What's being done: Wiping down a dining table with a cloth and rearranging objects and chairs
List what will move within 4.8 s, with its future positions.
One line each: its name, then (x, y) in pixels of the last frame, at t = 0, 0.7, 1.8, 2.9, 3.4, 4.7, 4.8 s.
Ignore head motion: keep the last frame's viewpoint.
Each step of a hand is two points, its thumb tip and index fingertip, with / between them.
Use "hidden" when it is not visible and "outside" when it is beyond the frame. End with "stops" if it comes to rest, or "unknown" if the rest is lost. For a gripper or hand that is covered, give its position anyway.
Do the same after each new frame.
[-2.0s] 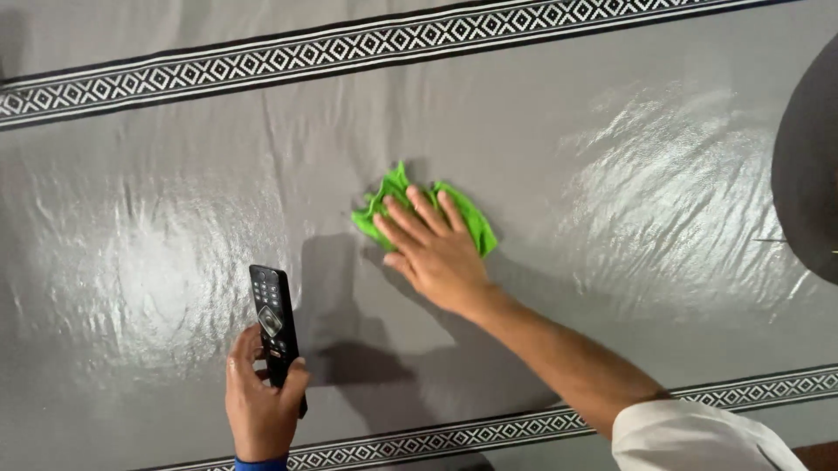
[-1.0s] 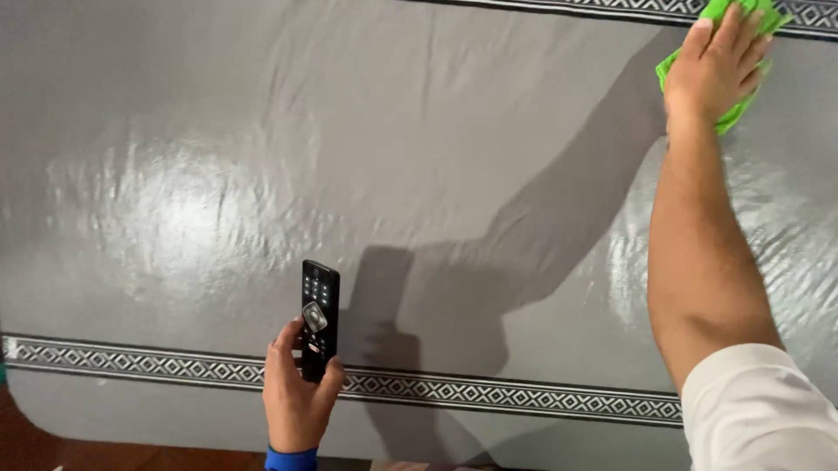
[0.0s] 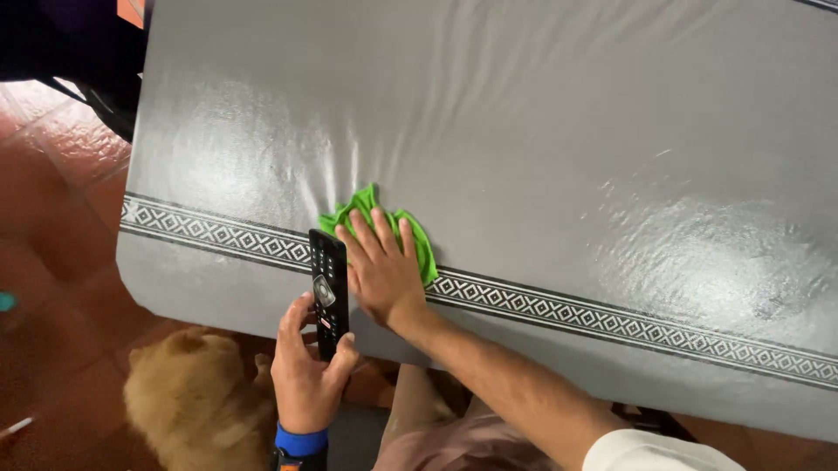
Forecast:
green cloth: (380, 235) (447, 237) outside (243, 166) (192, 275) outside outside
black remote with silver pad: (330, 301) (336, 261) (303, 210) (54, 281) (41, 289) (170, 210) (155, 211)
left hand: (348, 340)/(309, 297) (345, 298)/(315, 253) (320, 243)/(278, 207) (79, 328)/(13, 276) (72, 335)/(1, 288) (186, 245)/(150, 208) (174, 247)/(134, 206)
right hand: (349, 263)/(347, 231) (439, 273)/(410, 254) outside (214, 197)/(199, 157) (171, 323)/(147, 300) outside outside

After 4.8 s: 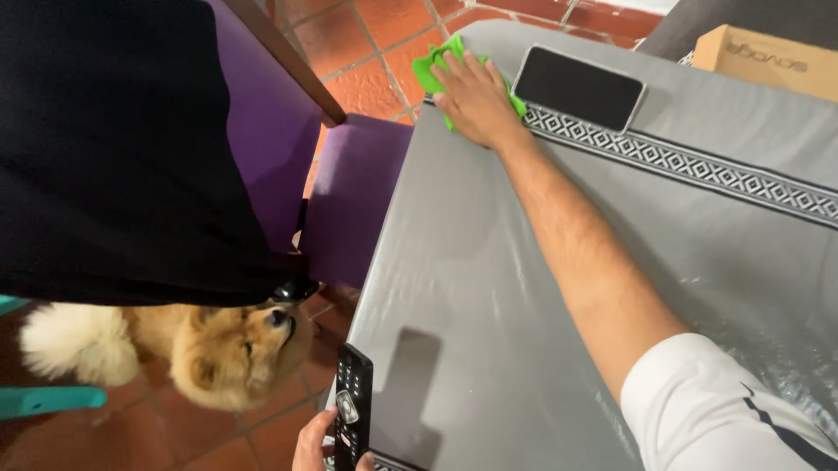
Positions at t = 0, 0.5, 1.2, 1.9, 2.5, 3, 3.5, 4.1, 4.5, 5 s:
green cloth: (463, 81) (418, 218) (411, 399) (666, 387) outside outside outside outside (833, 390) (631, 298)
black remote with silver pad: (352, 413) (358, 444) outside outside outside outside outside outside outside (503, 466)
left hand: (371, 456)/(335, 409) outside/(330, 427) outside/(351, 457) outside/(415, 454) outside/(554, 461) outside/(609, 451) outside/(590, 428) outside/(568, 437) outside/(554, 450) outside/(466, 434)
right hand: (437, 99)/(432, 68) (389, 248)/(379, 215) (389, 421)/(374, 408) (628, 385)/(645, 356) outside outside outside outside (791, 365)/(819, 339) (584, 292)/(606, 263)

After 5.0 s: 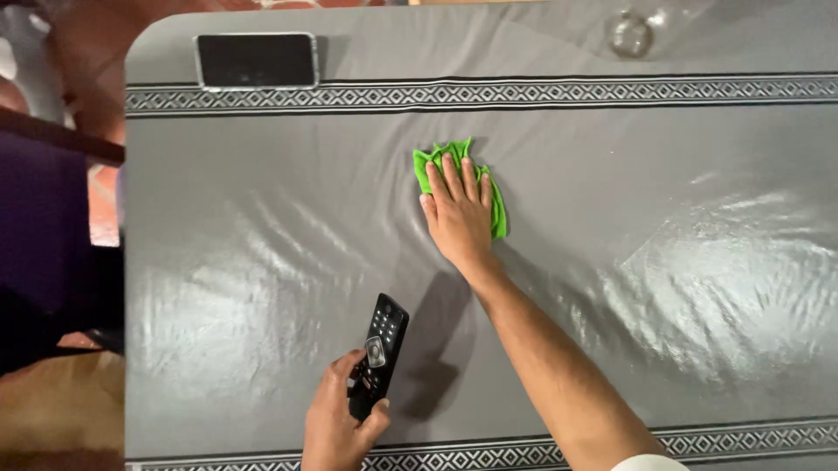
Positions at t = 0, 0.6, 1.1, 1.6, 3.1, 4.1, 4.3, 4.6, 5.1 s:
green cloth: (460, 187) (309, 223) (214, 216) (296, 148) (248, 55) (341, 297) (425, 252) (527, 250) (556, 348)
black remote with silver pad: (377, 357) (263, 403) (280, 423) (295, 410) stops
smartphone in clear case: (257, 62) (257, 62) (257, 62) (257, 62) (57, 298) (239, 161) (240, 143) (229, 135) (190, 129)
left hand: (381, 406)/(361, 353) (275, 448)/(248, 402) (254, 453)/(263, 417) (215, 272)/(214, 251) (62, 322)/(5, 265) (220, 188)/(233, 136) (223, 174)/(238, 117) (220, 178)/(237, 113) (326, 165)/(321, 112)
right hand: (424, 198)/(430, 165) (243, 259)/(235, 226) (141, 250)/(125, 223) (235, 167)/(224, 140) (179, 60)/(178, 30) (297, 325)/(276, 316) (388, 278)/(372, 260) (496, 266)/(491, 237) (542, 363)/(555, 334)

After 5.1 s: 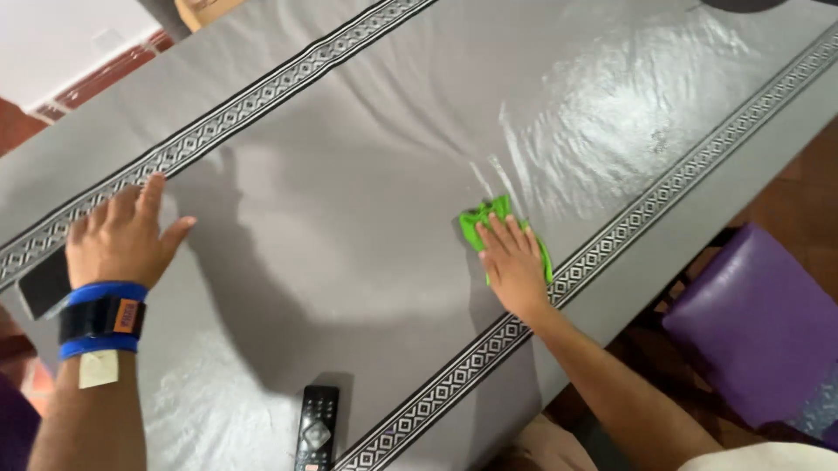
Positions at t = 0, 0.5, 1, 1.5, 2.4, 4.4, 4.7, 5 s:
green cloth: (503, 238) (553, 245) (590, 222) (582, 187) (582, 219) (582, 219) (588, 232) (553, 274)
empty Coca-Cola bottle: outside outside outside outside hidden hidden (270, 469) outside
wicker basket of small items: hidden outside outside outside outside (487, 93) (497, 89) (497, 89)
left hand: (194, 218)/(154, 177) (373, 18)/outside unknown
right hand: (483, 253)/(479, 225) (572, 253)/(560, 233) (613, 223)/(604, 203) (608, 189)/(602, 166) (767, 4)/(745, 23) (590, 136)/(591, 137) (575, 251)/(579, 218) (538, 292)/(523, 281)

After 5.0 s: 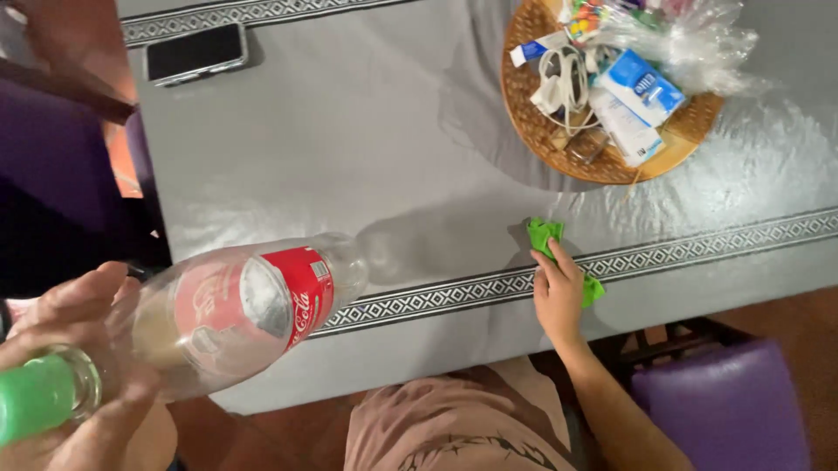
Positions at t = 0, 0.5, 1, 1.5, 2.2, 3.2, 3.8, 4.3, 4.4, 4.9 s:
green cloth: (560, 259) (408, 320) (321, 356) (321, 356) (321, 356) (291, 220) (344, 306) (342, 313) stops
black remote with silver pad: hidden (294, 298) (294, 298) (275, 289) (214, 112) (225, 103) stops
empty Coca-Cola bottle: (236, 311) (60, 416) (55, 462) (72, 455) (161, 425) hidden (100, 402) (137, 381) (137, 381) hidden
left hand: (154, 372)/(108, 328) outside outside outside (142, 466)/outside unknown
right hand: (540, 267)/(531, 252) (403, 346)/(383, 346) (321, 361)/(298, 368) (286, 294)/(256, 305) (224, 119)/(202, 106) (285, 266)/(273, 254) (337, 368)/(307, 355) (469, 350)/(455, 329) (499, 349)/(489, 330) (668, 415)/(669, 391)

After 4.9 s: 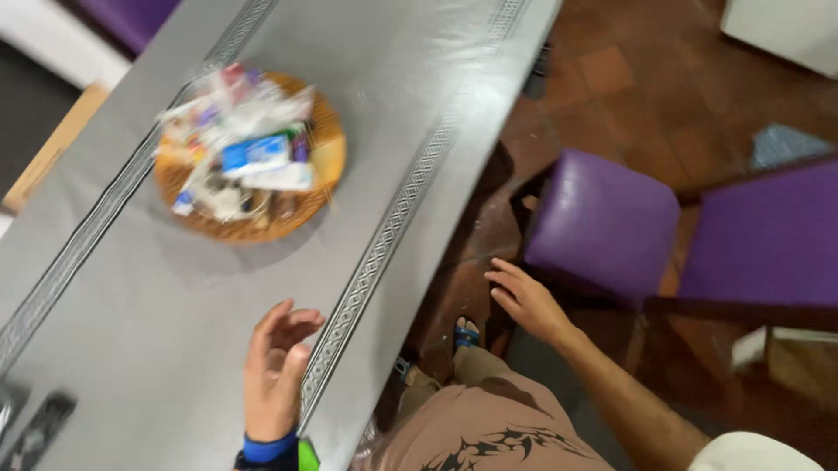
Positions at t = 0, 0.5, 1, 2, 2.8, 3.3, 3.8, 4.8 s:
purple checkered towel: hidden outside outside (644, 337) (542, 234) (502, 223) (472, 228) (457, 151)
left hand: (303, 350)/(291, 307) (531, 289)/(532, 256) (665, 417)/(681, 394) (775, 461)/(809, 407) (555, 276)/(536, 270) (513, 207)/(522, 207) (516, 167)/(526, 183) (388, 193)/(388, 195)
right hand: (493, 294)/(485, 277) (644, 368)/(645, 348) outside outside (697, 177)/(725, 161) (505, 305)/(488, 268) (585, 223)/(566, 203) (437, 137)/(438, 103)

